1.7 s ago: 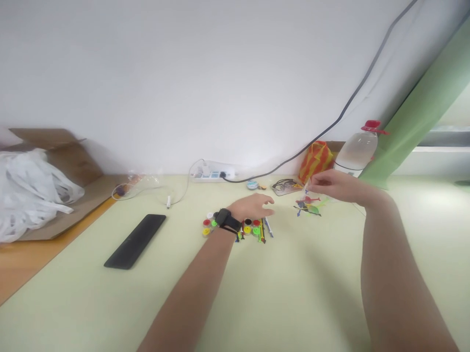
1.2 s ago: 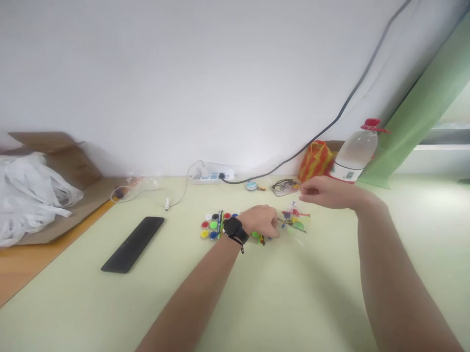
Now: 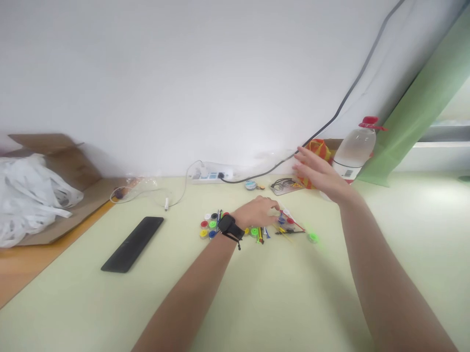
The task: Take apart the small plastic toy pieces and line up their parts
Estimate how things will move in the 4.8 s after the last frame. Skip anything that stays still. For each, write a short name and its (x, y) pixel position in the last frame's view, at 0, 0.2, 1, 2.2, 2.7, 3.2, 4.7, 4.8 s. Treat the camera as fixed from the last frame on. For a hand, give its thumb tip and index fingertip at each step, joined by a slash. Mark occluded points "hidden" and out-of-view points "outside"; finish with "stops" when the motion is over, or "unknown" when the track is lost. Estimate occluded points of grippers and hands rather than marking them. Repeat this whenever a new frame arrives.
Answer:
yellow plastic disc: hidden hidden hidden (269, 197) (272, 195) (266, 193) (280, 205) (279, 208)
yellow plastic stick: (283, 230) (283, 230) hidden (270, 196) (276, 194) (273, 198) (286, 203) (286, 206)
left hand: (281, 219)/(280, 213) (276, 215)/(276, 209) (295, 241)/(287, 231) (273, 193)/(265, 198) (280, 198)/(273, 195) (273, 190)/(270, 193) (286, 211)/(280, 213) (286, 220)/(285, 219)
right hand: (296, 165)/(297, 149) (285, 186)/(281, 185) (290, 213)/(283, 208) (271, 201)/(271, 199) (273, 199)/(276, 201) (271, 195)/(270, 193) (284, 212)/(281, 207) (286, 216)/(284, 211)

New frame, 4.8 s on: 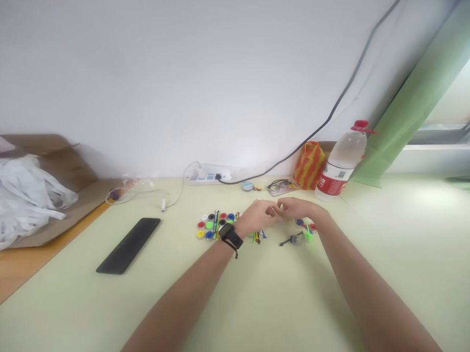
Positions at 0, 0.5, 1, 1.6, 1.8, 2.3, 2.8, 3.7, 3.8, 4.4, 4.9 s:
yellow plastic disc: (275, 208) (270, 221) stops
yellow plastic stick: (281, 206) (286, 222) stops
blue plastic disc: (300, 222) (299, 220) (294, 200) (271, 193) (270, 194) (274, 206) (278, 220) stops
blue plastic stick: hidden (296, 217) (290, 197) (273, 195) (272, 194) (296, 221) stops
black plastic disc: (294, 239) (294, 239) (294, 239) (294, 239) (294, 239) (294, 239) (293, 237) (294, 205) (288, 196) (271, 189) (274, 200)
black plastic stick: (289, 240) (289, 240) (289, 240) (289, 240) (289, 240) (289, 240) (288, 240) (291, 201) (286, 192) (273, 193) (279, 197)
left hand: (281, 220)/(281, 219) (267, 221)/(263, 213) (267, 230)/(264, 219) (276, 197)/(279, 197) (277, 199)/(277, 195) (288, 228)/(284, 227) (273, 225)/(279, 223) (279, 232)/(282, 225) (283, 216)/(284, 200) (277, 194)/(280, 191) (279, 214)/(273, 214)
right hand: (282, 217)/(280, 212) (302, 225)/(305, 219) (292, 209)/(297, 203) (271, 193)/(270, 192) (275, 197)/(273, 195) (289, 214)/(284, 210) (301, 242)/(294, 237) (295, 212)/(293, 204) (287, 204)/(285, 197) (275, 189)/(275, 189) (284, 205)/(277, 202)

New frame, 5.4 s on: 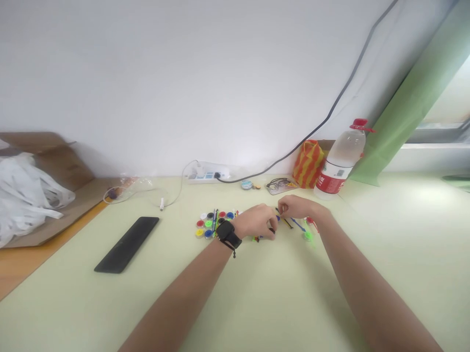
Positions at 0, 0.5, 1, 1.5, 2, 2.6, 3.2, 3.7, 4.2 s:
black plastic disc: (272, 230) hidden hidden hidden (267, 221) stops
green plastic disc: (308, 236) (308, 236) (308, 236) (307, 230) (281, 197) (276, 202) (276, 223) stops
green plastic stick: (308, 231) (308, 231) (307, 229) (306, 227) (283, 190) (279, 188) (292, 220) stops
white plastic disc: (305, 216) (305, 216) (305, 216) (305, 216) (305, 216) (305, 216) (305, 216) (306, 215) (301, 192)
white plastic stick: hidden hidden hidden hidden (303, 213) (303, 213) (303, 213) (304, 209) (297, 188)
left hand: (274, 238)/(276, 235) (273, 224)/(274, 220) (276, 229)/(279, 224) (276, 223)/(280, 213) (285, 201)/(288, 196) (280, 209)/(275, 209) (283, 231)/(285, 220) (273, 226)/(275, 211) (270, 227)/(270, 216)
right hand: (285, 219)/(283, 216) (296, 219)/(298, 215) (314, 237)/(308, 225) (314, 229)/(303, 219) (286, 199)/(285, 199) (282, 198)/(279, 200) (299, 206)/(301, 205) (306, 214)/(305, 209) (301, 195)/(303, 196)

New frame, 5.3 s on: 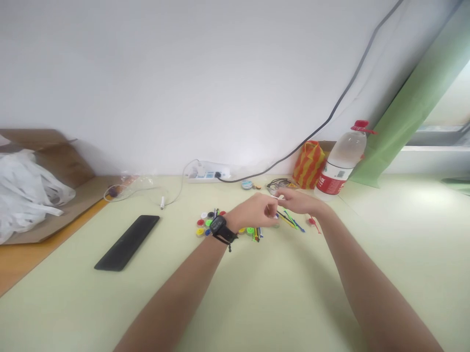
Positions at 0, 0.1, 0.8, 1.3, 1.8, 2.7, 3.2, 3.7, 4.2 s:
blue plastic stick: (296, 224) (296, 224) (296, 224) (296, 224) (296, 224) (296, 224) (297, 227) (290, 231) (287, 231)
black plastic stick: (287, 218) (287, 218) (287, 218) (287, 218) hidden hidden hidden (286, 227) (284, 227)
green plastic stick: (292, 221) (292, 221) (292, 221) (292, 221) (292, 221) (293, 224) (294, 226) (287, 229) (285, 229)
white plastic disc: (278, 199) (279, 229) hidden hidden (268, 229) stops
red plastic disc: (311, 222) (311, 222) (311, 222) (312, 211) (281, 197) (278, 219) (277, 230) stops
red plastic stick: (315, 224) (315, 224) (315, 224) (314, 212) (285, 199) (287, 215) (284, 222) (283, 225) (283, 225)
left hand: (278, 223)/(276, 221) (281, 236)/(284, 233) (276, 235)/(275, 214) (276, 231)/(272, 219) (288, 204)/(291, 200) (288, 240)/(289, 230) (278, 222)/(280, 217) (275, 231)/(273, 218) (273, 233)/(274, 219)
right hand: (278, 204)/(275, 203) (282, 208)/(280, 206) (311, 222)/(321, 216) (310, 217)/(313, 213) (283, 201)/(281, 200) (285, 216)/(284, 209) (285, 220)/(281, 214) stops

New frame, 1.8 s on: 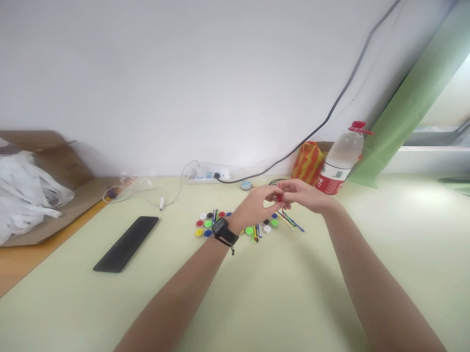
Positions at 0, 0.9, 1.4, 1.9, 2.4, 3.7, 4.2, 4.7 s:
blue plastic stick: (296, 224) (296, 224) (296, 227) (288, 231) (285, 231) (281, 231) stops
green plastic stick: (291, 221) (292, 224) (293, 226) (286, 230) (284, 230) (279, 227) stops
red plastic disc: (279, 198) (277, 218) (275, 230) stops
red plastic stick: (282, 199) (286, 216) (282, 222) (282, 226) (281, 226) hidden hidden hidden
left hand: (286, 204)/(289, 200) (286, 241)/(288, 230) (276, 223)/(278, 217) (274, 231)/(272, 218) (272, 233)/(273, 219) (288, 196)/(292, 170) (278, 199)/(299, 174) (274, 200)/(297, 174)
right hand: (281, 201)/(280, 200) (284, 217)/(283, 210) (284, 221)/(280, 214) (282, 224)/(279, 217) (282, 222)/(278, 217) (288, 195)/(284, 177) (287, 198)/(267, 175) (286, 197)/(278, 182)

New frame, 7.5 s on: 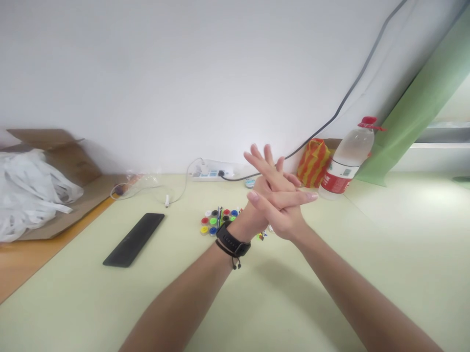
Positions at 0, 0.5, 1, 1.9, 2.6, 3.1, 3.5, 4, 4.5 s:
white plastic disc: (274, 227) (274, 227) (274, 227) (274, 227) (280, 225) (265, 244) (246, 260) (248, 254) (247, 256)
white plastic stick: hidden hidden hidden hidden hidden (291, 204) (267, 238) (257, 239) (243, 249)
right hand: (246, 192)/(243, 153) (241, 202)/(231, 166) (288, 175)/(283, 177) (294, 216)/(293, 217) (290, 222)/(286, 223) (292, 204)/(295, 207) (272, 240)/(271, 240) (270, 237)/(263, 242) (260, 253)/(255, 251)

